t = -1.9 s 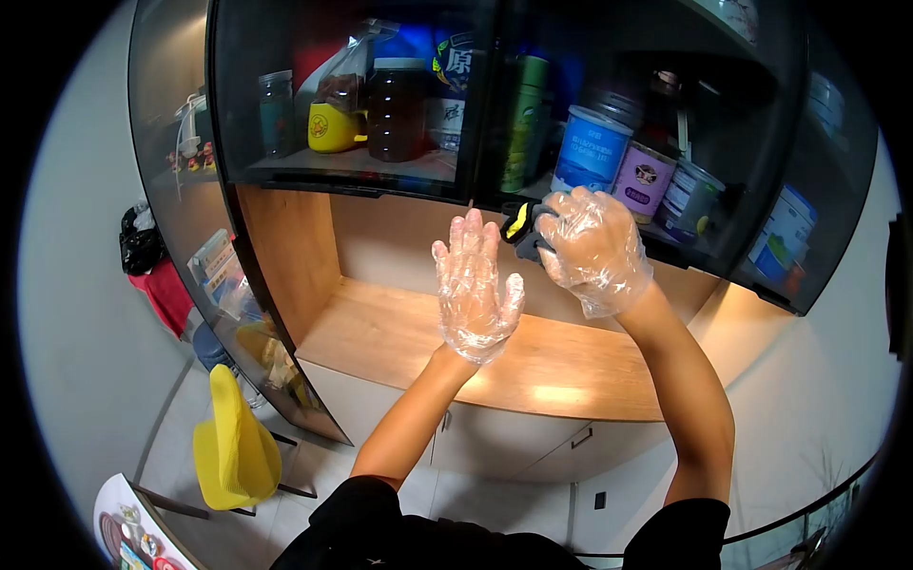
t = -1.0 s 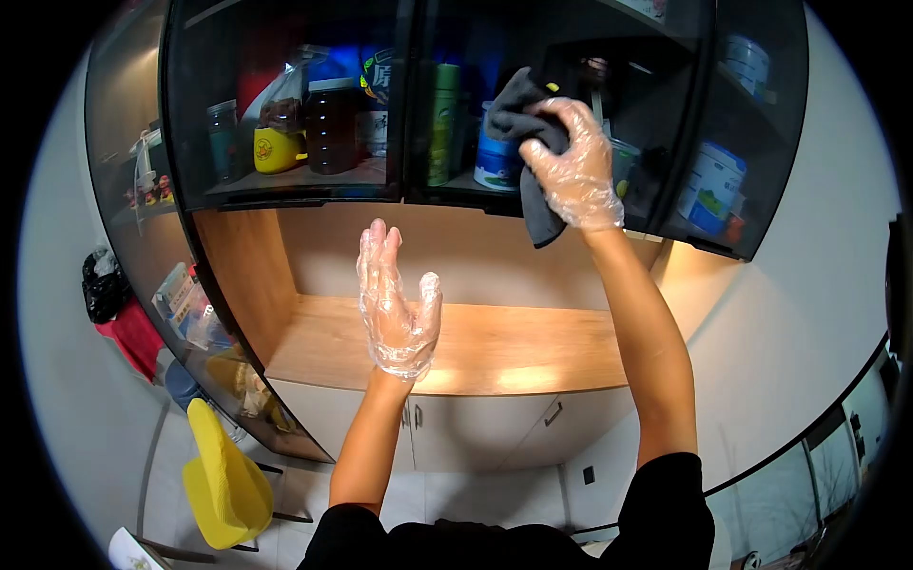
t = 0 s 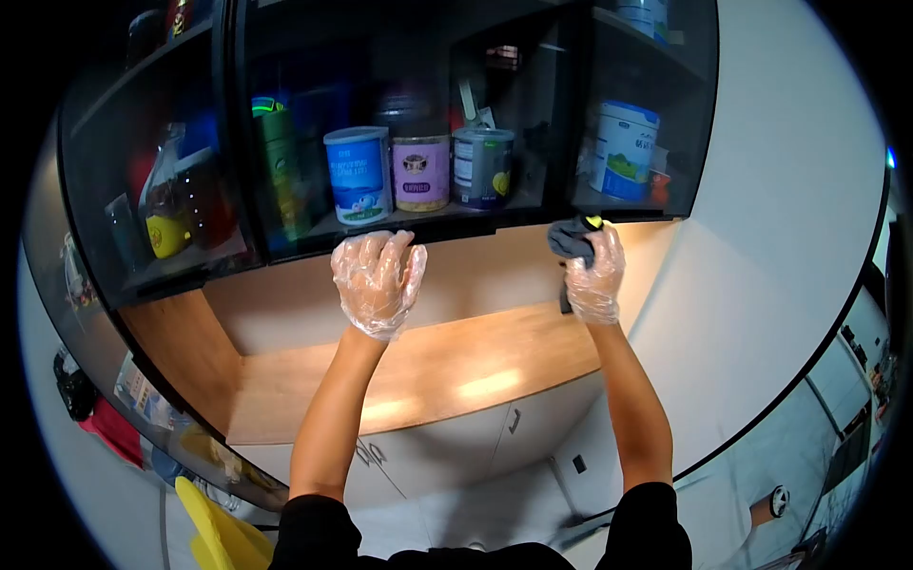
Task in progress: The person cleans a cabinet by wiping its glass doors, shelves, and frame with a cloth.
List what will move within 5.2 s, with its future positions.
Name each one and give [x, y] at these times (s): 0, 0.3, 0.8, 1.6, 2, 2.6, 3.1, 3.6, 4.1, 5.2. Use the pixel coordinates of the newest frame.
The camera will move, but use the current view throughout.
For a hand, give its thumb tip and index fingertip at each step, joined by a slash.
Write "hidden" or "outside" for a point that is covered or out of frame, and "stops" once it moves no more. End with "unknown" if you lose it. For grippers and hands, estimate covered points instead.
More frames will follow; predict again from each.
gray and yellow cleaning cloth: [573, 242] [322, 121] [555, 111] [260, 243] [403, 217] [472, 288] [575, 393] [769, 465] [845, 393] [724, 406]
black-framed tinted glass cabinet door: [407, 93] [407, 93] [407, 93] [407, 93] [407, 93] [430, 81] [608, 93] [713, 137] [720, 81] [733, 154]
left hand: [417, 252]/[408, 236] [417, 253]/[405, 238] [421, 261]/[408, 238] [335, 293]/[317, 267] [401, 291]/[387, 253] [398, 382]/[377, 372] [445, 420]/[458, 363] [624, 321]/[635, 338] [635, 305]/[659, 320] [658, 302]/[670, 297]
right hand: [576, 252]/[584, 234] [349, 151]/[342, 137] [562, 145]/[560, 124] [293, 252]/[277, 234] [420, 222]/[420, 204] [492, 300]/[468, 265] [571, 328]/[571, 299] [763, 475]/[797, 430] [828, 407]/[879, 328] [724, 439]/[737, 400]

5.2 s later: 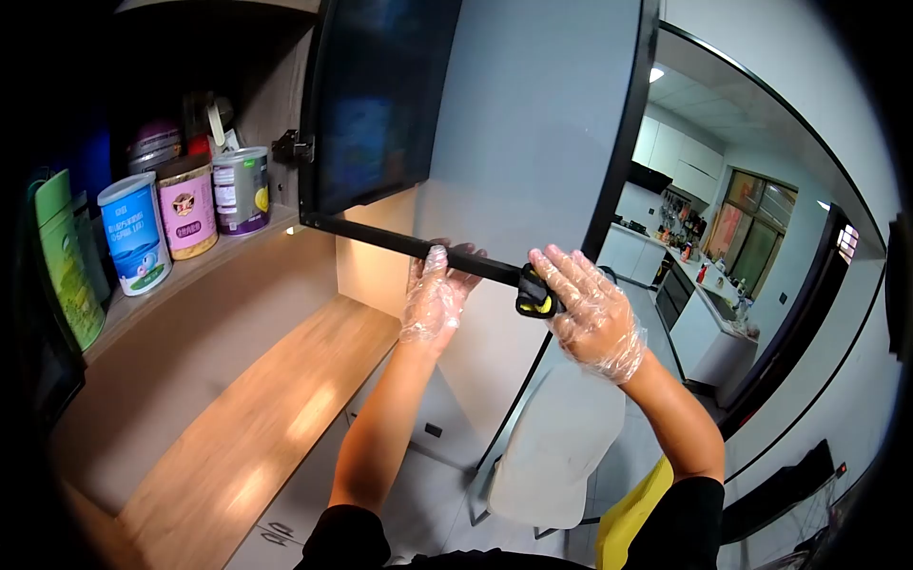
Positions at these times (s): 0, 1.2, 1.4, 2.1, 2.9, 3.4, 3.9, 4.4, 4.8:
gray and yellow cleaning cloth: [536, 294] [425, 233] [535, 268] [488, 6] outside [417, 96] outside outside outside
black-framed tinted glass cabinet door: [471, 114] [460, 137] [450, 123] [460, 44] [460, 6] outside outside outside outside
left hand: [437, 249]/[445, 242] [345, 256]/[398, 246] [368, 229]/[403, 225] [400, 238]/[399, 230] [416, 255]/[396, 233] stops
right hand: [552, 315]/[545, 283] [441, 260]/[433, 238] [546, 293]/[538, 264] [477, 43]/[483, 9] [452, 6]/outside [447, 100]/[419, 79] [366, 12]/outside outside outside

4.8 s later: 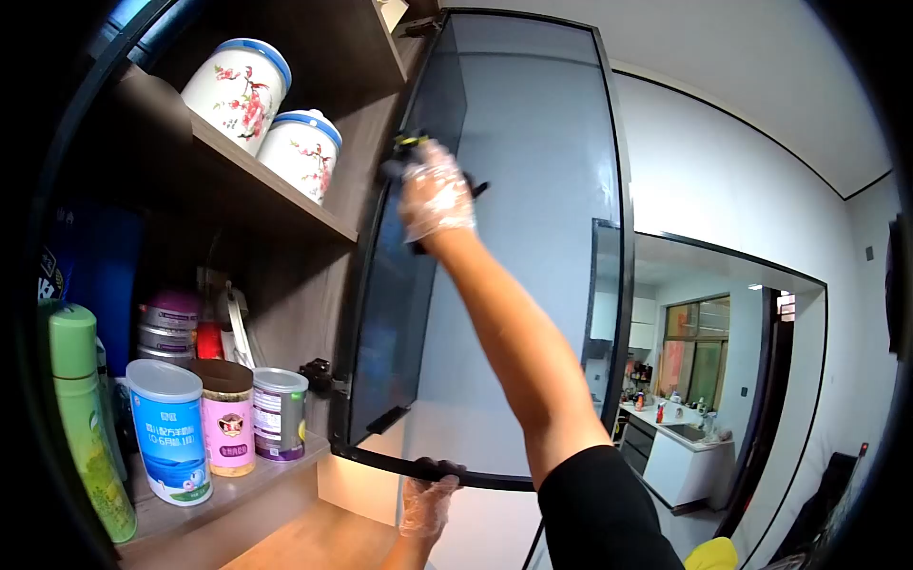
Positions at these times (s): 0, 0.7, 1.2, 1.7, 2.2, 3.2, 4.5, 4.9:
gray and yellow cleaning cloth: [404, 160] [590, 159] [433, 438] outside outside outside [265, 247] [231, 525]
black-framed tinted glass cabinet door: [492, 242] [487, 242] [458, 273] [381, 319] [259, 294] [299, 427] stops
left hand: [454, 478]/[437, 468] [449, 479]/[430, 461] [423, 479]/[413, 457] [425, 488]/[437, 481] [625, 569]/[602, 558] [799, 546]/[792, 539] [279, 531]/[263, 510] [286, 545]/[273, 524]
right hand: [407, 185]/[414, 166] [586, 182]/[595, 171] [469, 429]/[456, 423] outside outside outside [248, 294]/[266, 243] [265, 514]/[254, 508]

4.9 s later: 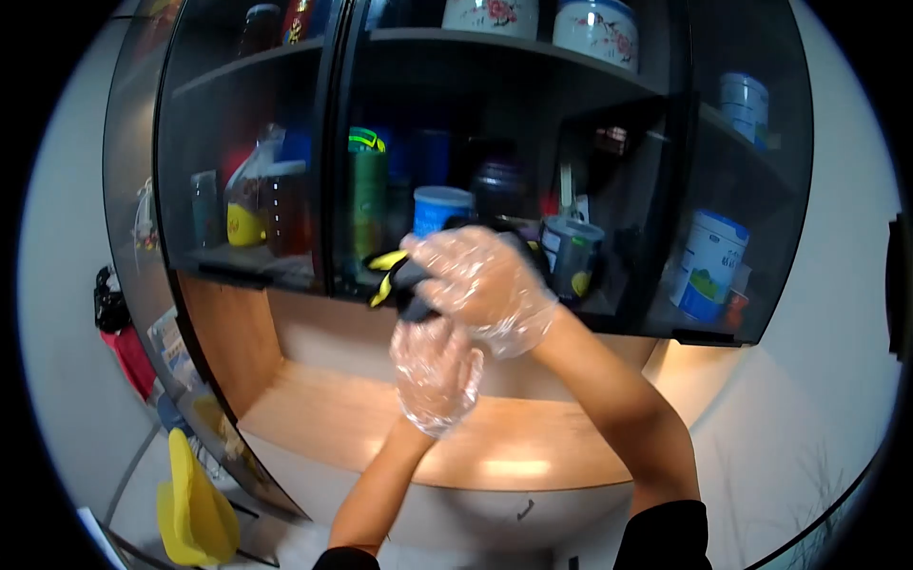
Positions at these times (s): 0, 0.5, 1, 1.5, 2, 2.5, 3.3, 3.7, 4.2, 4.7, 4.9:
gray and yellow cleaning cloth: [404, 282] [676, 336] [721, 414] [689, 433] [637, 457] [638, 440] [756, 389] [684, 185] [763, 116] [794, 177] [791, 135]
left hand: [472, 356]/[465, 325] [693, 475]/[732, 352] [747, 442]/[778, 348] [696, 444]/[684, 382] [632, 453]/[625, 430] [643, 428]/[643, 408] [708, 390]/[718, 361] [687, 373]/[702, 355] [694, 364]/[699, 361] [701, 370]/[700, 363] [705, 370]/[701, 363]
right hand: [444, 298]/[432, 283] [678, 354]/[677, 330] [732, 403]/[703, 384] [699, 431]/[684, 404] [664, 428]/[654, 411] [630, 449]/[642, 430] [753, 383]/[750, 378] [646, 234]/[677, 167] [762, 137]/[779, 110] [795, 181]/[809, 168] [788, 144]/[801, 142]

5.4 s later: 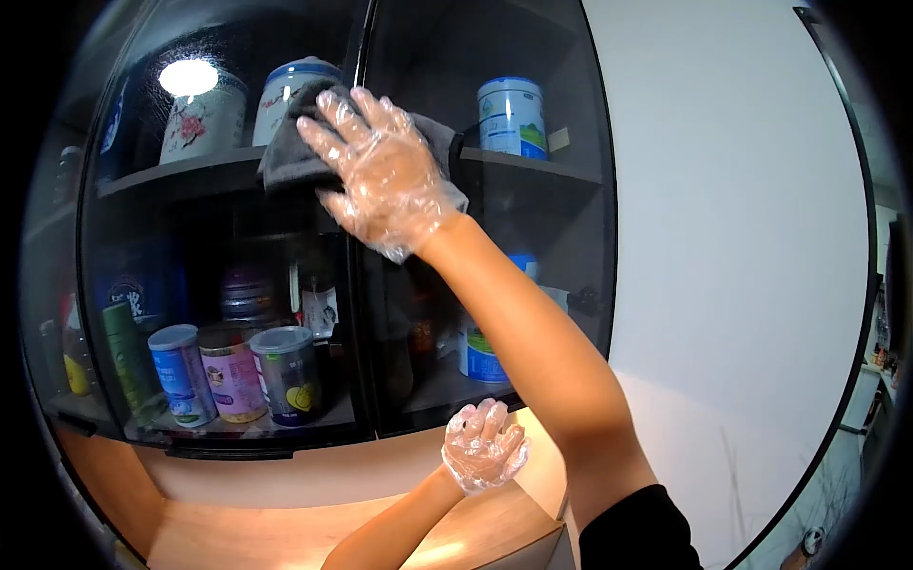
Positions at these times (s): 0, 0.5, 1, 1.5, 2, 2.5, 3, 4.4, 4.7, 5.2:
gray and yellow cleaning cloth: [321, 142] [390, 63] [574, 101] [337, 73] [586, 142] [329, 283] [610, 290] [531, 388] [447, 423] [558, 375]
left hand: [522, 438]/[516, 428] [512, 423]/[510, 430] [531, 428]/[518, 430] [528, 430]/[516, 437] [538, 433]/[516, 444] [528, 444]/[517, 427] [527, 442]/[507, 443] [377, 451]/[368, 428] [407, 468]/[374, 434] [461, 468]/[469, 432]
right hand: [320, 192]/[306, 120] [402, 97]/[398, 46] [578, 102]/[598, 87] [293, 102]/[300, 48] [586, 162]/[597, 127] [342, 352]/[338, 276] [586, 310]/[604, 298] [533, 397]/[532, 380] [399, 464]/[394, 448] [567, 388]/[572, 374]

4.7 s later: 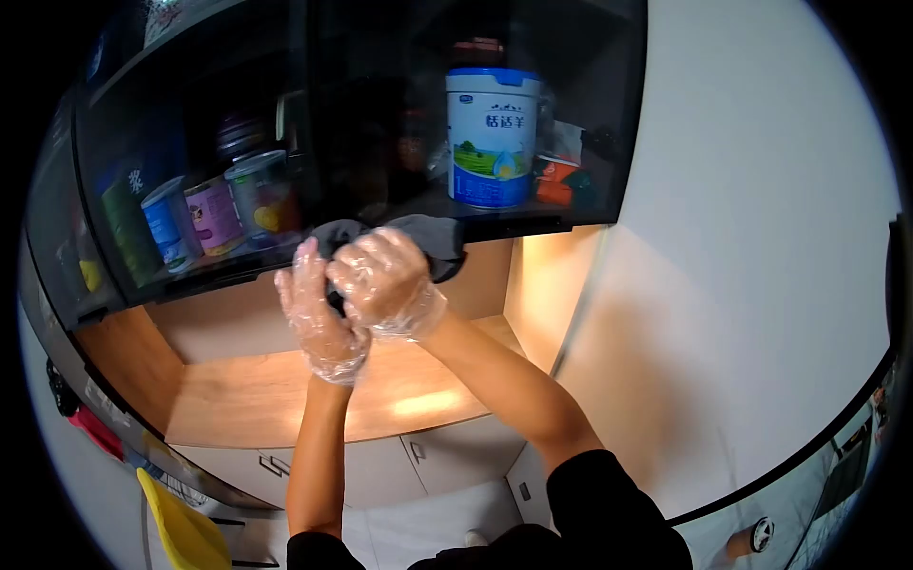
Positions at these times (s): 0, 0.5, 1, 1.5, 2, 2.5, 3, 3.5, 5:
gray and yellow cleaning cloth: [407, 245] [548, 214] [583, 238] [507, 415] [479, 377] [368, 489] [233, 546] [197, 534] [106, 377]
left hand: [355, 291]/[324, 252] [419, 300]/[427, 257] [465, 332]/[467, 314] [455, 442]/[452, 428] [424, 508]/[422, 503] [369, 497]/[367, 489] [224, 556]/[229, 544] [184, 536]/[184, 532] [96, 395]/[95, 390]
right hand: [351, 287]/[345, 268] [557, 233]/[564, 216] [590, 224]/[593, 214] [511, 390]/[504, 392] [471, 394]/[471, 382] [362, 480]/[367, 470] [225, 536]/[233, 524] [185, 523]/[200, 504] [102, 385]/[103, 372]

